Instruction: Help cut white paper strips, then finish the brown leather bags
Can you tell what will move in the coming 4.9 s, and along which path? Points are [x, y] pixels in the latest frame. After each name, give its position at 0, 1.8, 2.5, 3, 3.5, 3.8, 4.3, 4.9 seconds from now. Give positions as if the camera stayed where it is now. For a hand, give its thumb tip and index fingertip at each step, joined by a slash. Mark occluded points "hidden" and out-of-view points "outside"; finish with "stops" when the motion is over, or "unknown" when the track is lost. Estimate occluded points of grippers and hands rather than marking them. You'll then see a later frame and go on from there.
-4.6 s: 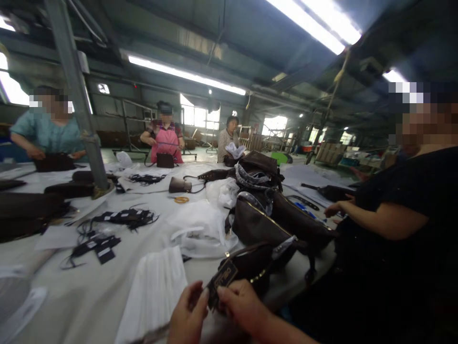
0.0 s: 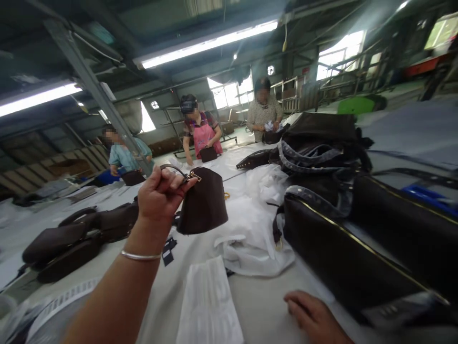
small brown leather bag with long strap: [203, 202] hidden outside hidden hidden hidden outside outside

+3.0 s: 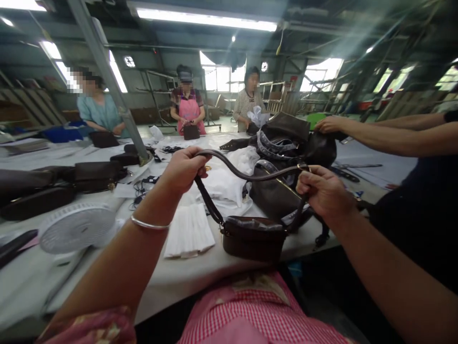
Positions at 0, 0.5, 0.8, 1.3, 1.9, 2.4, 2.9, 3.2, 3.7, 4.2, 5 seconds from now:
small brown leather bag with long strap: [253, 238] [247, 233] [252, 236] [251, 231] [254, 227] [259, 225] [266, 223] [268, 223] [253, 226] [248, 225] [243, 227]
left hand: [213, 160]/[211, 158] [227, 110]/[219, 111] [222, 110]/[216, 111] [220, 198]/[221, 188] [246, 187]/[243, 193] [261, 191]/[259, 183] [260, 196]/[263, 196] [258, 196]/[253, 196] [254, 192]/[250, 194] [259, 192]/[258, 192] unknown
right hand: [301, 175]/[308, 173] [265, 174]/[265, 168] [269, 166]/[265, 161] [262, 182]/[257, 174] [257, 190]/[253, 183] [261, 184]/[256, 181] [262, 193]/[269, 194] [278, 180]/[282, 185] [305, 156]/[295, 161] [260, 187]/[268, 186] [280, 169]/[280, 170]

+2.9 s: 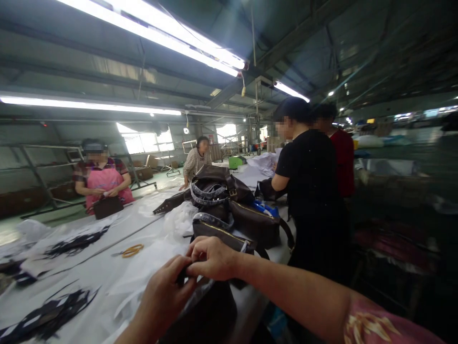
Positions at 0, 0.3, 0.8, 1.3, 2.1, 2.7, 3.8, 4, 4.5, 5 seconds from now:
small brown leather bag with long strap: [204, 312] [207, 308] [190, 330] [184, 332] [185, 334] [185, 331] [183, 322] [183, 328] [181, 310] [199, 299]
left hand: [192, 274]/[195, 272] [192, 273]/[188, 275] [184, 273]/[182, 276] [190, 269]/[191, 268] unknown
right hand: [188, 274]/[196, 269] [200, 249]/[207, 251] [215, 215]/[212, 220] [186, 266]/[195, 259] [206, 229]/[207, 229] [209, 227]/[213, 226] [225, 210]/[234, 213] [222, 213]/[229, 215] [221, 207]/[223, 209] [235, 202]/[239, 204]

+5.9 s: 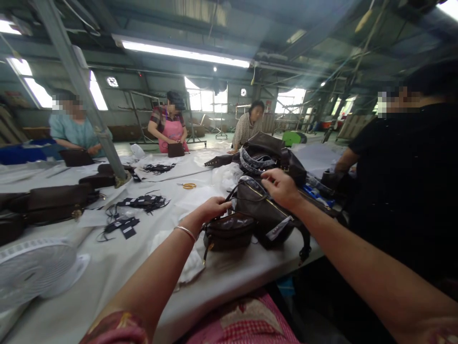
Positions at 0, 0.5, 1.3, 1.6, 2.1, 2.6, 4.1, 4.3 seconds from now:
small brown leather bag with long strap: [229, 232] [226, 237] [233, 252] [231, 254] [229, 256] [228, 259] [227, 278] [230, 270]
left hand: [235, 203]/[229, 211] [203, 200]/[201, 206] [223, 211]/[222, 215] [224, 212]/[223, 217] [219, 212]/[219, 222] [219, 206]/[219, 221] [225, 209]/[221, 220] [196, 202]/[195, 210]
right hand: [263, 183]/[262, 178] [276, 210]/[278, 215] [213, 202]/[212, 198] [217, 198]/[222, 200] [241, 176]/[242, 178] [219, 210]/[225, 212] [221, 217]/[223, 224] [244, 218]/[248, 227]

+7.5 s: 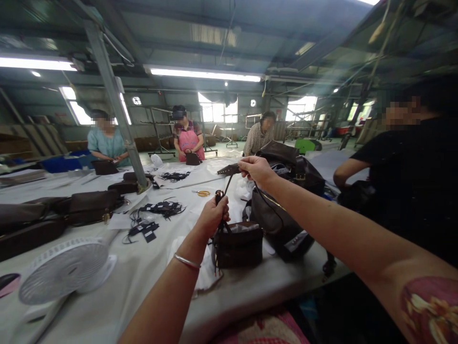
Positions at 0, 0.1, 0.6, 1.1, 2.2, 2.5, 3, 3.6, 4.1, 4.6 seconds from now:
small brown leather bag with long strap: [238, 246] [239, 246] [239, 249] [243, 247] [231, 248] [232, 251] [232, 256] stops
white paper strip: hidden hidden hidden hidden hidden [265, 214] [235, 228] [238, 243] [231, 235] [228, 225]
left hand: [230, 197]/[226, 204] [227, 194]/[223, 201] [220, 190]/[219, 196] [237, 210]/[234, 212] [203, 213]/[200, 220] [211, 211]/[208, 217] [211, 212]/[219, 207] [220, 214]/[220, 216] [223, 212]/[222, 224] [226, 216]/[230, 217]
right hand: [237, 163]/[239, 163] [238, 164]/[238, 164] [226, 206]/[224, 204] [228, 190]/[229, 187] [263, 244]/[262, 250] [261, 215]/[255, 211] [232, 224]/[233, 217] [227, 227]/[226, 229] [229, 233]/[227, 225] [231, 221]/[229, 228]

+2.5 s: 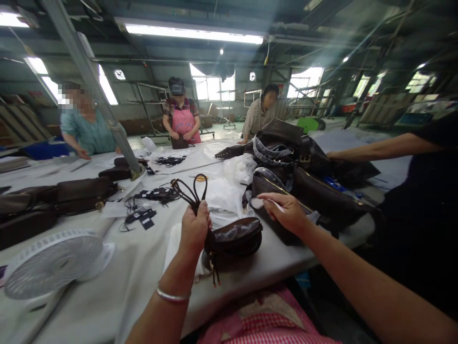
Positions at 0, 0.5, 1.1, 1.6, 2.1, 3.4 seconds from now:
small brown leather bag with long strap: [233, 244] [233, 250] [231, 253] [238, 249] [234, 252] [239, 251]
white paper strip: [269, 203] [236, 218] [239, 234] [232, 226] [228, 216] [232, 211]
left hand: [208, 201]/[205, 207] [208, 202]/[218, 196] [218, 204]/[218, 205] [221, 202]/[221, 214] [225, 206]/[229, 206] [229, 212]/[236, 215]
right hand: [265, 204]/[257, 198] [232, 214]/[233, 206] [227, 218]/[226, 220] [229, 224]/[227, 215] [231, 213]/[230, 220] [227, 201]/[228, 205]

